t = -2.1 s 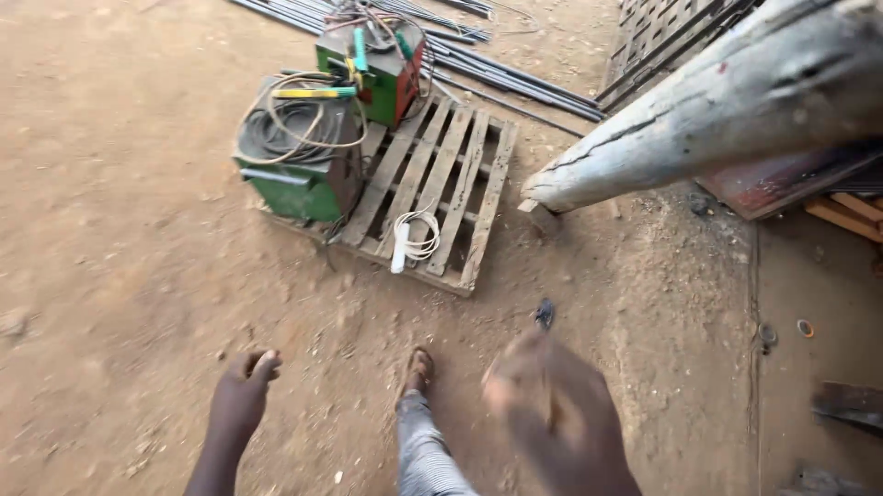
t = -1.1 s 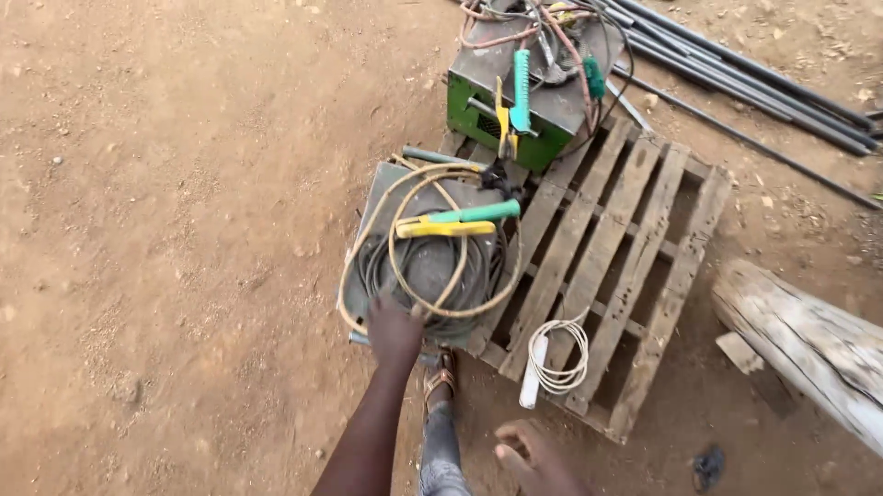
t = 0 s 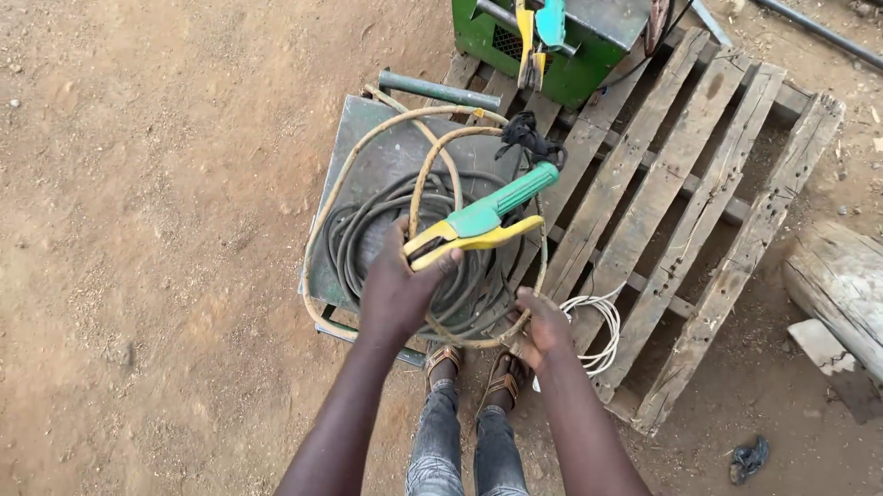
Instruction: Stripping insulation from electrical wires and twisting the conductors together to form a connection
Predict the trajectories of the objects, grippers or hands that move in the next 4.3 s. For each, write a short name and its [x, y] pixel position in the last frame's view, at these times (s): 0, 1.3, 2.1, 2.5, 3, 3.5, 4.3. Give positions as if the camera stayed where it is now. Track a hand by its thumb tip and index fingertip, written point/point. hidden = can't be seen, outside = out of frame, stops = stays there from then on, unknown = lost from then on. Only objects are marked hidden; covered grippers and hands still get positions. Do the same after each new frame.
green and yellow electrode holder with tan cable: [476, 223] [206, 49] [306, 79] stops
coiled dark grey cable: [414, 255] [414, 255] [414, 255] [436, 278] [667, 470] [764, 458] [764, 458]
left hand: [464, 251]/[410, 223] [139, 33]/[108, 30] [360, 206]/[344, 178] [411, 269]/[382, 259] outside [580, 475]/[563, 468] [464, 345]/[480, 348]
right hand: [519, 295]/[526, 293] [252, 252]/[267, 251] [380, 272]/[381, 267] [445, 312]/[496, 319] outside outside outside

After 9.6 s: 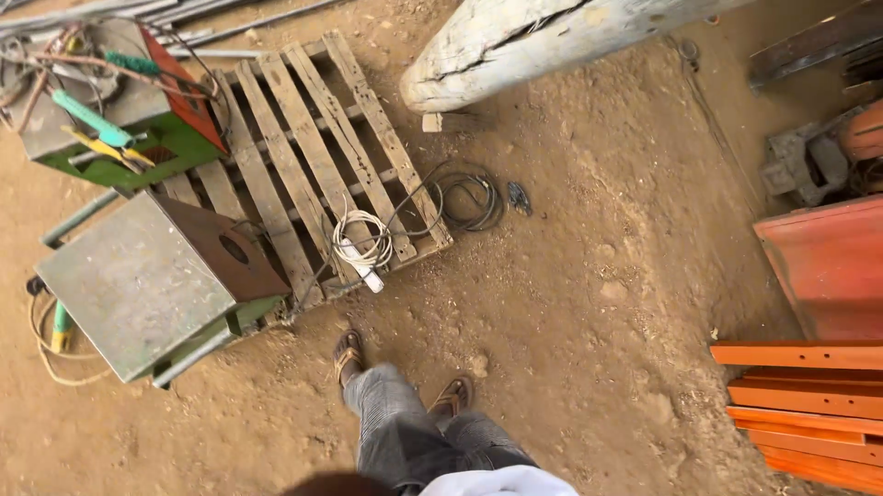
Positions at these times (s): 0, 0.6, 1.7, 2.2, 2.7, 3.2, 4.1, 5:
thin grey power cable with green rag tie: hidden hidden [128, 60] [128, 60] [102, 50] [98, 64] outside [177, 92]
pink cable with plug: hidden hidden [79, 81] [79, 81] [79, 81] [79, 81] [89, 133] [362, 170]
left hand: outside/[378, 478] [456, 258]/[454, 264] [270, 221]/[280, 224] [95, 195]/[73, 207] [100, 189]/[70, 206] [116, 194]/[83, 210] [119, 196]/[90, 212] [108, 192]/[88, 198]
right hand: outside/[647, 468] [461, 209]/[459, 206] [361, 183]/[364, 189] [147, 140]/[149, 142] [54, 84]/[39, 47] [37, 80]/[49, 94] outside unknown

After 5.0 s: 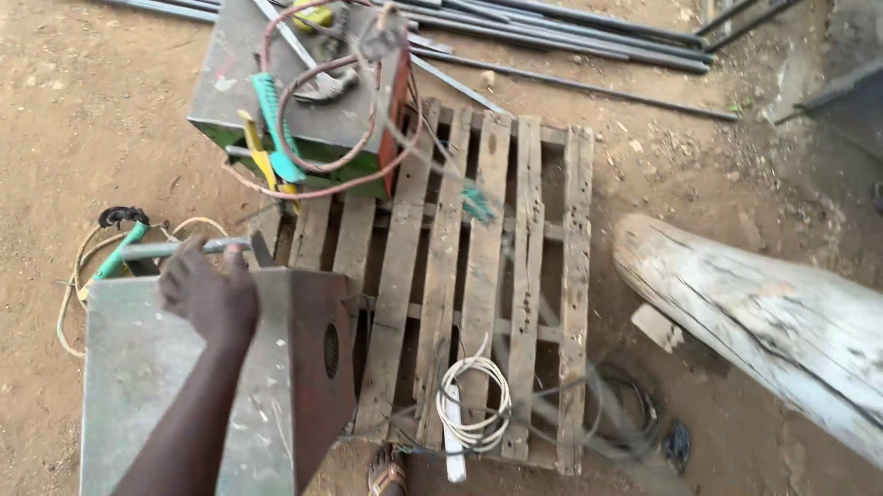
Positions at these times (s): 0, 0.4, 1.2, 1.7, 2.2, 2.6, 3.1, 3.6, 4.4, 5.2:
coiled dark grey cable: [618, 411] [618, 411] [618, 411] [618, 411] [618, 411] [618, 411] [623, 407] [605, 404] [634, 435] [629, 432]
thin grey power cable with green rag tie: [412, 172] [497, 246] outside outside outside [621, 441] [549, 396] [564, 483] [579, 478] [589, 486]
left hand: [235, 247]/[204, 242] [403, 224]/[445, 217] [678, 442]/[683, 445] outside outside [515, 472]/[514, 476] [528, 409]/[519, 400] [550, 402]/[531, 401] [628, 337]/[629, 349] [664, 379]/[659, 393]

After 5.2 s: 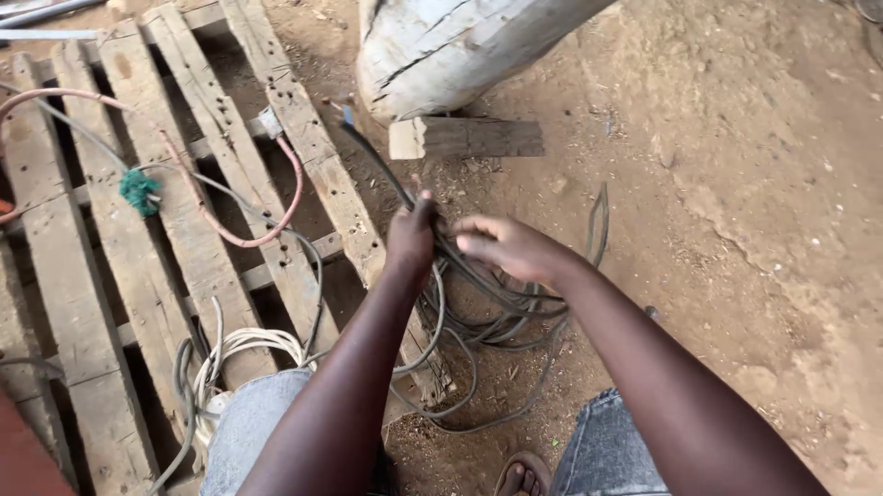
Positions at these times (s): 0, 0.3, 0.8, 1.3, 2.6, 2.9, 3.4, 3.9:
thin grey power cable with green rag tie: [441, 400] [433, 403] [426, 406] stops
left hand: [430, 192]/[441, 215] [489, 229]/[493, 248] [499, 259]/[495, 259] [445, 152]/[454, 166] [470, 158]/[478, 161] [462, 157]/[476, 161] [437, 138]/[468, 143] [455, 158]/[454, 154]
right hand: [465, 239]/[459, 242] [478, 199]/[476, 210] [460, 180]/[459, 188] [465, 189]/[458, 189] [490, 171]/[481, 168] [492, 168]/[495, 175] [488, 172]/[489, 159] [495, 164]/[490, 153]

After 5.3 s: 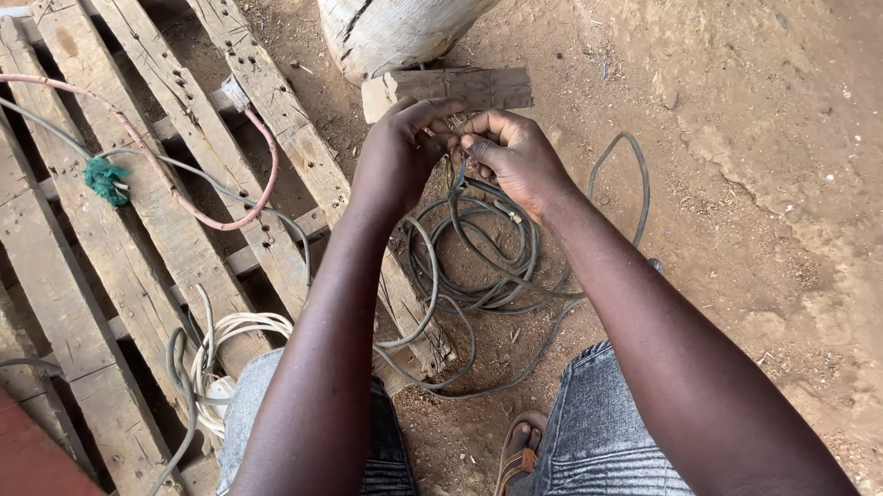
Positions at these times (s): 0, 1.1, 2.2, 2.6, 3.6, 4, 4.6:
left hand: [453, 136]/[460, 103] [446, 147]/[451, 144] [429, 149]/[434, 164] [436, 164]/[442, 158] [445, 144]/[453, 134] [460, 151]/[453, 142] [446, 143]/[432, 142]
right hand: [459, 141]/[455, 136] [451, 156]/[463, 145] [453, 150]/[439, 147] [457, 154]/[453, 154] [459, 150]/[465, 148] [457, 156]/[467, 150] [447, 157]/[464, 157]

